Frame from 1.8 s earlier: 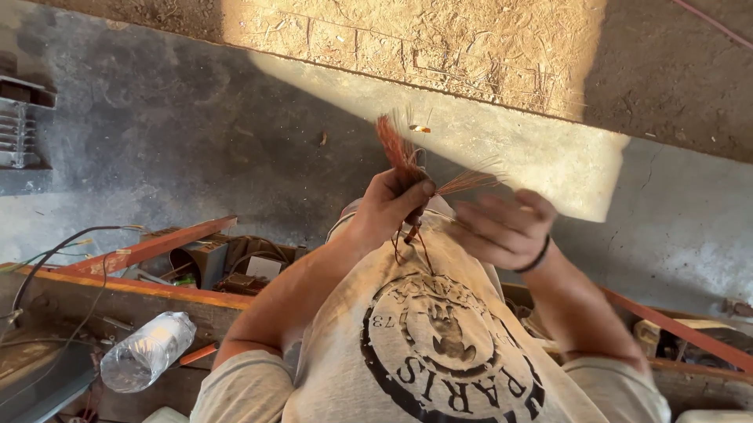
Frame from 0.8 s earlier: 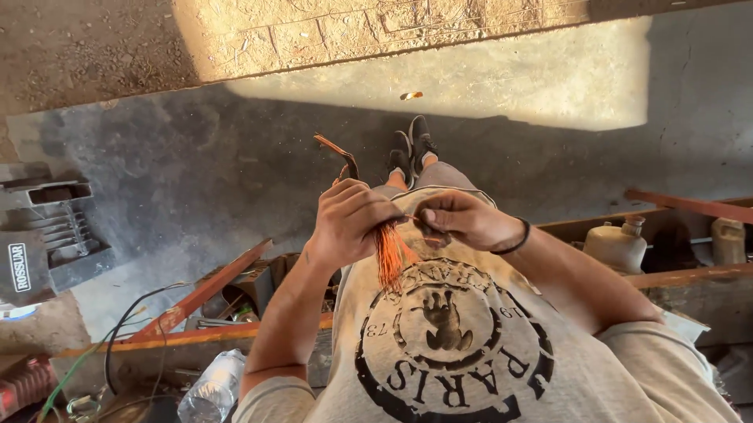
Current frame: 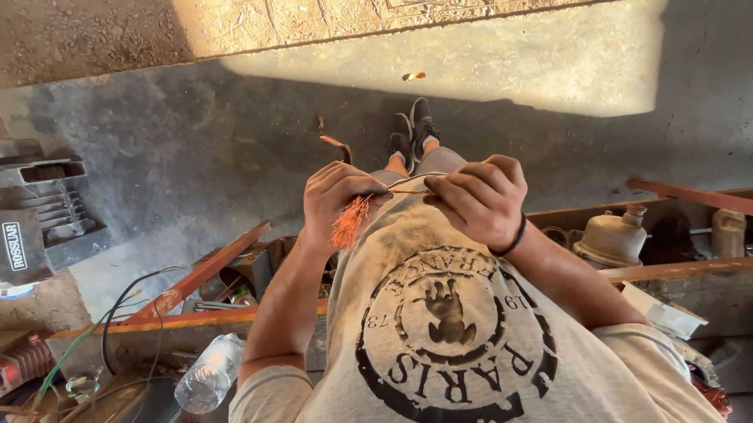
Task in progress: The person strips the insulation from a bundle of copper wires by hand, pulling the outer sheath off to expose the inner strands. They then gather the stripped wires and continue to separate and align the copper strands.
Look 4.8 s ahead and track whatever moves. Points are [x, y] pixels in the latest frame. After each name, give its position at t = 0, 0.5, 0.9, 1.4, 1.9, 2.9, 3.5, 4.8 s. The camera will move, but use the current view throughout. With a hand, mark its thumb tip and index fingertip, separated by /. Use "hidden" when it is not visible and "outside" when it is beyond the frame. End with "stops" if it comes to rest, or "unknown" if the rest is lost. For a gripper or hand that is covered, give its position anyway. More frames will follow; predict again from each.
bundle of copper wires: [362, 201] [361, 200] [368, 203] [355, 192] [349, 184] [396, 171] [396, 165] [372, 173]
left hand: [387, 196]/[384, 192] [386, 192]/[382, 189] [393, 196]/[391, 194] [387, 188]/[382, 184] [381, 185]/[375, 185] [410, 188]/[392, 167] [410, 183]/[401, 161] [393, 180]/[395, 183]
right hand: [426, 199]/[432, 181] [431, 198]/[440, 176] [439, 207]/[455, 175] [429, 200]/[438, 177] [431, 196]/[441, 170] [407, 187]/[413, 174] [497, 88]/[479, 101] [410, 162]/[410, 169]

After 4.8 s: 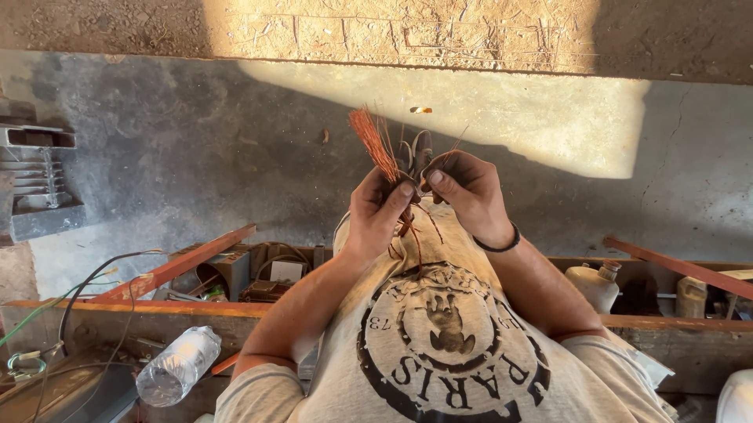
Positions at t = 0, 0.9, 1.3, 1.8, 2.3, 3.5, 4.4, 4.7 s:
left hand: [414, 185]/[414, 189] [419, 191]/[417, 190] [413, 188]/[415, 194] [422, 192]/[414, 205] [405, 181]/[405, 187] [408, 181]/[398, 191] [412, 179]/[406, 183] [413, 178]/[406, 182]
right hand: [431, 172]/[429, 179] [441, 168]/[448, 158] [436, 162]/[430, 145] [427, 157]/[428, 152] [428, 158]/[428, 156] [421, 167]/[424, 167] [418, 163]/[417, 154] [420, 160]/[418, 154]

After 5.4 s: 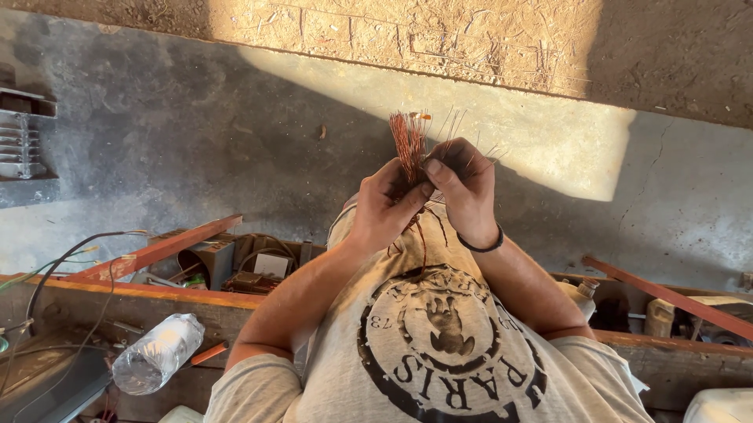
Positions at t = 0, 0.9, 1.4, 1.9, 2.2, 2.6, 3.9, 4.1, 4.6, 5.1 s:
bundle of copper wires: [412, 176] [414, 178] [412, 179] [413, 180] [413, 180] [398, 172] [423, 199] [411, 221] [402, 229] [398, 228]
left hand: [435, 183]/[419, 192] [434, 185]/[421, 192] [441, 184]/[424, 191] [438, 186]/[423, 193] [436, 185]/[426, 189] [412, 170]/[418, 183] [425, 190]/[422, 197] [419, 198]/[426, 209] [420, 212]/[423, 215] [412, 207]/[425, 216]
right hand: [429, 163]/[430, 158] [432, 163]/[439, 155] [447, 158]/[437, 151] [446, 159]/[434, 148] [436, 159]/[435, 153] [482, 172]/[463, 173] [441, 218]/[454, 207] [443, 221]/[441, 233] [453, 236]/[444, 244] [457, 233]/[446, 248]

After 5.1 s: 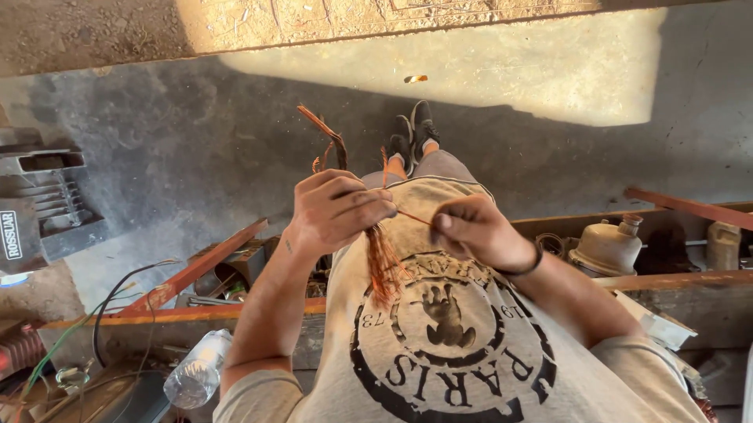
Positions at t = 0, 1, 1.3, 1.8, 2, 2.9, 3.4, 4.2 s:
bundle of copper wires: [372, 228] [377, 222] [371, 216] [364, 208] [344, 176] [403, 167] [379, 182] [379, 186]
left hand: [373, 207]/[393, 211] [378, 205]/[391, 206] [383, 203]/[389, 201] [379, 198]/[385, 196] [367, 181]/[378, 181] [412, 187]/[406, 175] [404, 191]/[404, 186] [399, 189]/[405, 187]
right hand: [439, 217]/[433, 234] [455, 221]/[454, 235] [448, 211]/[452, 207] [449, 201]/[455, 207] [454, 196]/[454, 213] [404, 175]/[415, 172] [409, 165]/[411, 169] [404, 167]/[409, 164]

